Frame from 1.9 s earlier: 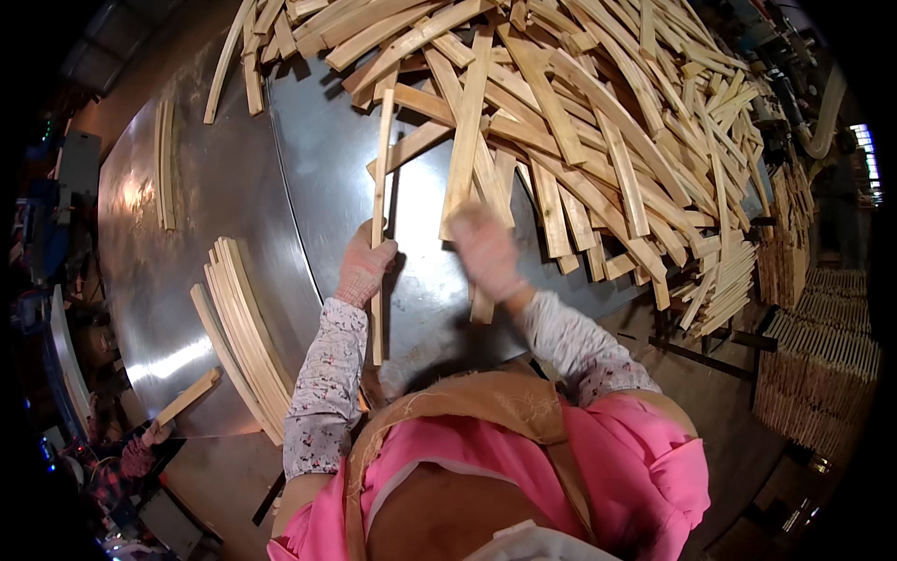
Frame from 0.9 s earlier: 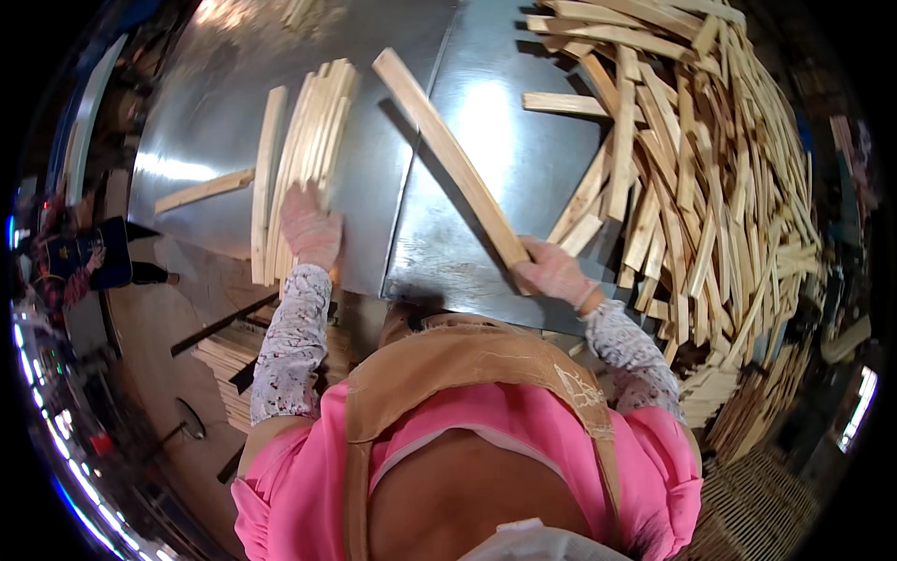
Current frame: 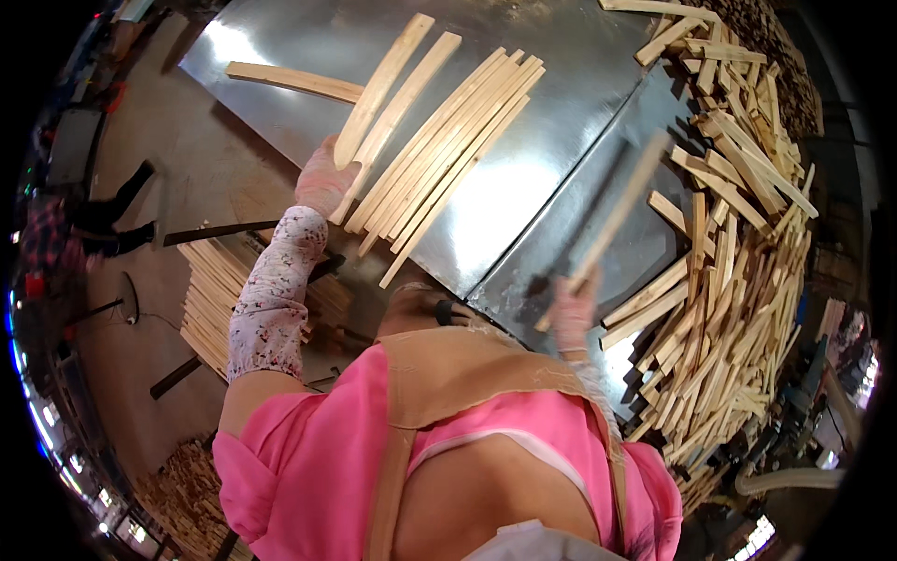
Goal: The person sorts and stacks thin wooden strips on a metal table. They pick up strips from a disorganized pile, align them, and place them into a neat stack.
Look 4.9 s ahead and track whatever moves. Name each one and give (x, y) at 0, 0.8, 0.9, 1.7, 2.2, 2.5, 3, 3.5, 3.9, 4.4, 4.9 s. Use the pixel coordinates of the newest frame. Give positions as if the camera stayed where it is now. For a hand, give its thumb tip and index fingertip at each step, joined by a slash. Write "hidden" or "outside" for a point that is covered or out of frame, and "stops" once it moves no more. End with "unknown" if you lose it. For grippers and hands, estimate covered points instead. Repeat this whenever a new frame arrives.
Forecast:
flat pale wooden strip: (381, 91) (372, 134) (372, 134) (372, 134) hidden hidden hidden hidden hidden hidden hidden
tan wooden strip: (294, 80) (287, 86) (306, 48) (503, 185) (384, 109) hidden hidden hidden hidden hidden hidden
straight wooden strip: (605, 231) (466, 183) (471, 181) (581, 277) (610, 269) (716, 350) (630, 501) (620, 478) hidden hidden hidden
wide pale wooden strip: hidden hidden hidden hidden hidden hidden (676, 449) (676, 449) (676, 449) (664, 459) (725, 365)
pale wooden strip: hidden hidden hidden hidden hidden hidden (669, 456) (669, 456) (669, 456) (663, 473) (721, 418)
curved wooden strip: hidden hidden hidden hidden hidden hidden (629, 451) (629, 451) (629, 451) (628, 455) (714, 392)
left hand: (359, 162)/(337, 138) (299, 82)/(298, 68) (296, 74)/(289, 56) (479, 231)/(463, 200) (329, 144)/(332, 128) (349, 133)/(332, 119) (597, 228)/(596, 194) (625, 316)/(636, 299) (648, 459)/(664, 453) (652, 441)/(667, 439) (679, 401)/(688, 378)
right hand: (564, 276)/(598, 262) (429, 236)/(457, 222) (430, 229)/(455, 220) (553, 324)/(546, 324) (575, 339)/(571, 331) (646, 396)/(649, 385) (612, 490)/(604, 490) (609, 467)/(601, 468) (614, 470)/(611, 474) (606, 451)/(602, 453) (661, 407)/(674, 390)

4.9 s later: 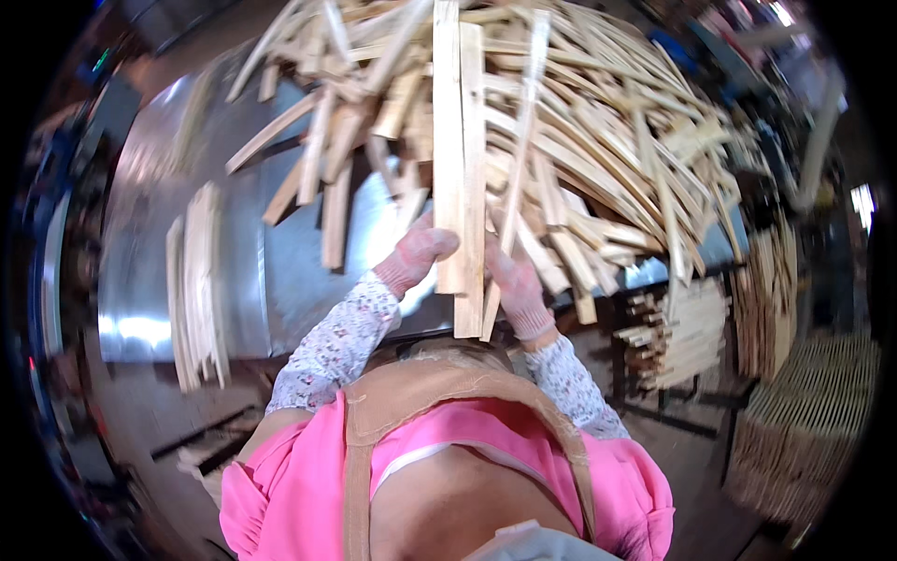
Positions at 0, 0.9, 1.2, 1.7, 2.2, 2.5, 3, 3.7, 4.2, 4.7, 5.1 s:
wide pale wooden strip: (447, 147) (238, 259) (183, 277) (128, 302) (144, 314) (161, 271) (166, 273) (122, 312) (122, 312) (122, 312) hidden
pale wooden strip: (471, 180) (223, 274) (201, 288) (144, 300) (144, 300) (144, 300) (144, 300) hidden hidden hidden hidden
curved wooden strip: (517, 175) (275, 255) (253, 267) (237, 269) (210, 279) (210, 279) (219, 278) (184, 261) hidden hidden hidden
bundle of curved wooden strips: (205, 283) (205, 283) (205, 283) (205, 283) (205, 283) (205, 283) (205, 283) (175, 274) (154, 265) stops
left hand: (452, 236)/(473, 206) (268, 297)/(276, 289) (200, 326)/(210, 324) (160, 318)/(164, 310) (139, 309)/(136, 290) (167, 301)/(161, 295) (174, 307)/(164, 298) (163, 299)/(158, 284) (165, 295)/(150, 283) (128, 299)/(135, 294) (129, 321)/(134, 323)
right hand: (487, 261)/(496, 231) (289, 285)/(288, 276) (263, 301)/(273, 290) (241, 308)/(253, 292) (167, 306)/(181, 292) (201, 241)/(221, 215) (226, 288)/(242, 261) (196, 274)/(204, 266) (158, 201)/(160, 186) (188, 236)/(181, 222) (175, 286)/(198, 268)

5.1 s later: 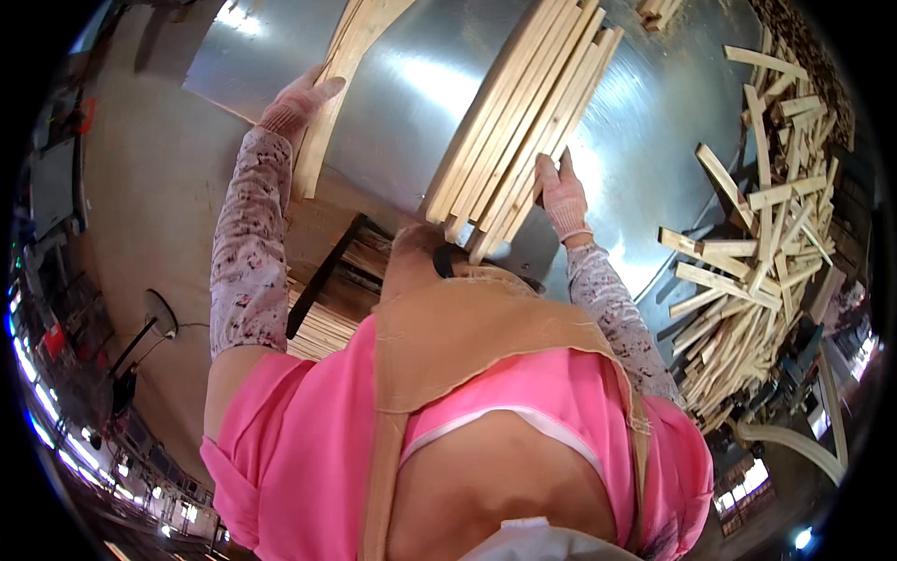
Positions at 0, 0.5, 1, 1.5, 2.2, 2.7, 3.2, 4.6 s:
pale wooden strip: hidden (740, 201) (704, 202) (619, 150) hidden hidden hidden hidden
flat wooden strip: hidden (792, 198) (792, 198) (808, 206) (623, 174) (424, 38) hidden hidden
tan wooden strip: hidden (765, 178) (765, 178) (765, 178) (679, 171) (541, 146) hidden hidden
yellowish wooden strip: hidden hidden hidden hidden hidden hidden (775, 221) (633, 107)
left hand: (340, 81)/(325, 74) (364, 110)/(342, 67) (634, 185)/(641, 154) (523, 193)/(525, 157) (596, 206)/(581, 187) (374, 123)/(344, 85) (608, 159)/(599, 128) (558, 206)/(531, 166)
right hand: (542, 157)/(567, 151) (601, 180)/(609, 163) (688, 197)/(675, 196) (760, 190)/(777, 199) (661, 169)/(681, 171) (543, 172)/(556, 146) (719, 267)/(722, 269) (611, 182)/(592, 158)

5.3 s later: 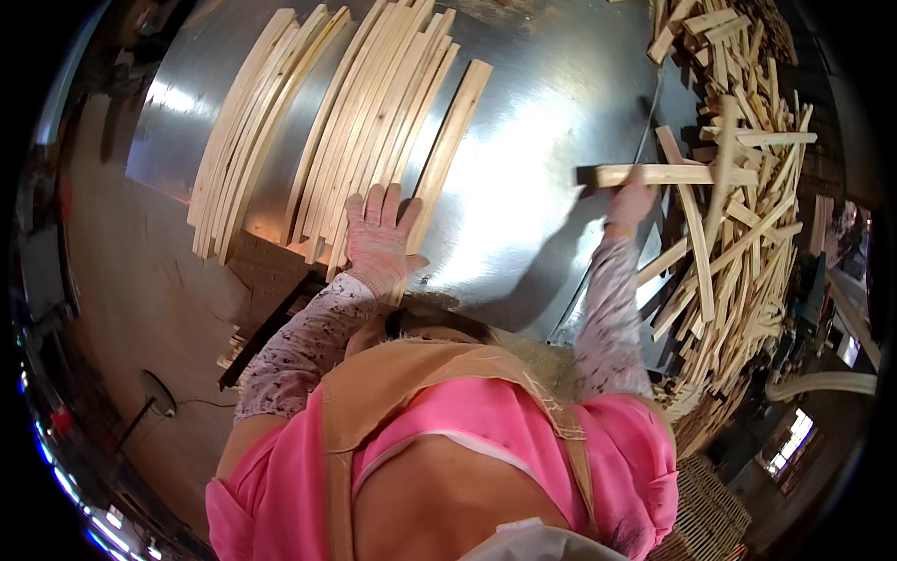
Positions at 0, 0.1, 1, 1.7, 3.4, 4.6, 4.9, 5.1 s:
pale wooden strip: (673, 175) (626, 186) hidden hidden hidden hidden hidden hidden
long tan wooden strip: hidden hidden (631, 207) (608, 216) hidden hidden hidden hidden
knotty wooden strip: hidden hidden hidden hidden (580, 216) (446, 165) (621, 226) hidden
yellowish wooden strip: hidden hidden hidden hidden hidden (726, 214) (733, 214) (698, 215)
left hand: (421, 258)/(406, 202) (416, 249)/(403, 199) (569, 225)/(546, 203) (546, 265)/(552, 244) (529, 193)/(517, 184) (413, 117)/(395, 73) (658, 212)/(676, 178) (676, 259)/(661, 241)
right hand: (639, 165)/(638, 166) (578, 194)/(587, 198) (536, 255)/(544, 251) (596, 264)/(582, 257) (516, 230)/(525, 213) (746, 215)/(732, 213) (739, 213)/(735, 211) (722, 247)/(719, 233)

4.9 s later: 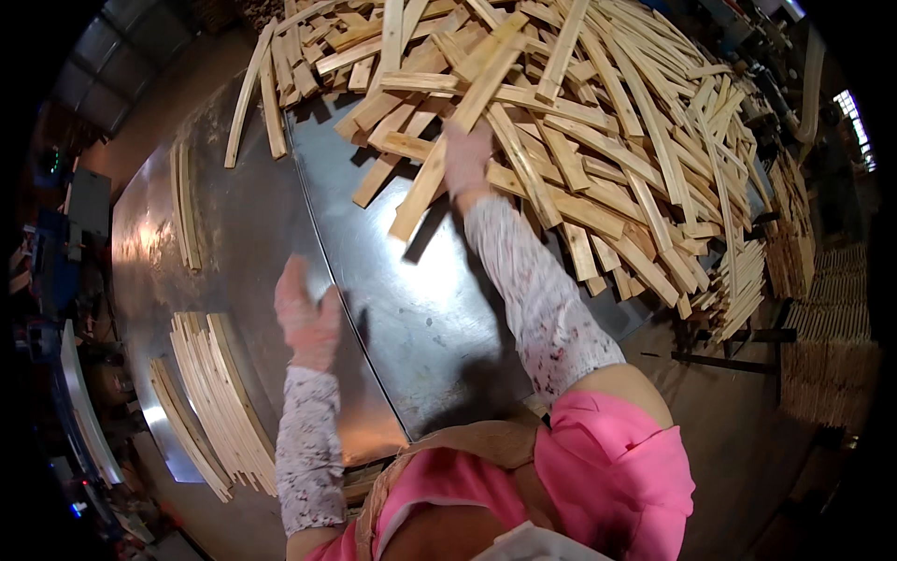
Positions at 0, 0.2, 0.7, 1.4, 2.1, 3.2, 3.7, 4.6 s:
yellowish wooden strip: (455, 133) (399, 211) (247, 398) hidden hidden hidden hidden hidden
curved knotty wooden strip: hidden hidden hidden (354, 284) (241, 418) hidden hidden hidden
pale curved wooden strip: (498, 93) (498, 93) (460, 87) (383, 271) (387, 288) (254, 405) hidden hidden
bunch of flat wooden strips: hidden hidden hidden (409, 93) (409, 93) (409, 93) (416, 75) (378, 338)
left hand: (331, 291)/(295, 262) (417, 281)/(405, 275) (276, 468)/(255, 466) (387, 324)/(396, 321) (364, 333)/(363, 310) (289, 415)/(260, 404) (387, 113)/(370, 104) (369, 399)/(343, 377)
right hand: (451, 125)/(460, 124) (429, 209)/(430, 191) (500, 106)/(513, 91) (367, 290)/(365, 273) (372, 306)/(378, 291) (383, 193)/(389, 177) (428, 102)/(460, 108) (418, 310)/(425, 315)

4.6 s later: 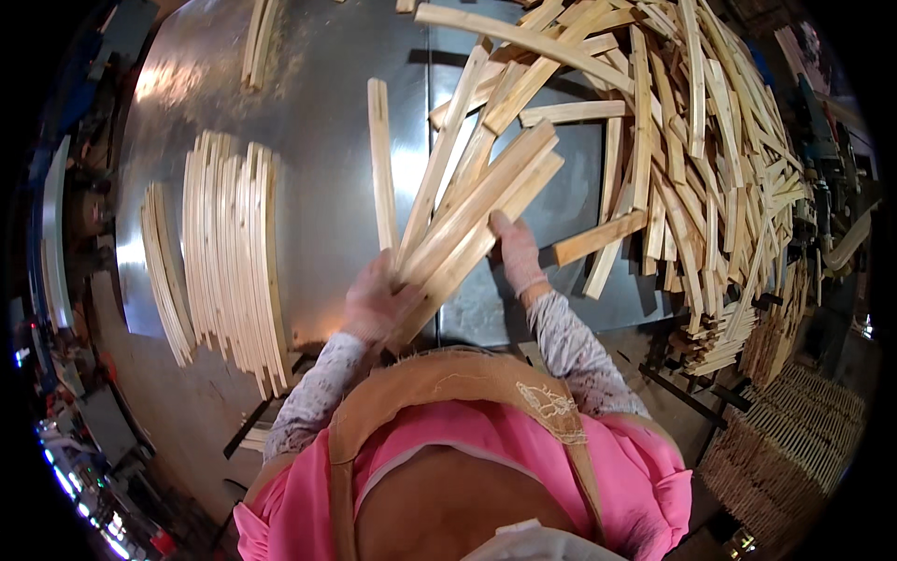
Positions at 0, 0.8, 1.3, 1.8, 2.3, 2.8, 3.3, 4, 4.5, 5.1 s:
bunch of flat wooden strips: (474, 224) (359, 240) (359, 240) (349, 230) (334, 254) (316, 251) (331, 277) (318, 279) (303, 283) (303, 283)
thin pale wooden strip: (442, 147) (322, 263) (292, 270) hidden hidden hidden hidden hidden hidden hidden
golden wooden strip: hidden (463, 200) (463, 200) (463, 200) (463, 200) (463, 200) (463, 200) (463, 200) (469, 207) (343, 252)
left hand: (416, 288)/(393, 255) (302, 342)/(279, 335) (365, 322)/(346, 297) (377, 258)/(388, 253) (348, 319)/(323, 306) (298, 341)/(271, 326) (181, 288)/(180, 292) (185, 292)/(170, 279) (266, 380)/(264, 386) (280, 382)/(289, 387)
right hand: (495, 215)/(492, 223) (298, 250)/(314, 235) (466, 193)/(469, 187) (378, 241)/(383, 232) (359, 311)/(369, 277) (336, 303)/(339, 284) (343, 212)/(353, 192) (309, 248)/(339, 227) (467, 219)/(495, 197) (348, 318)/(355, 298)

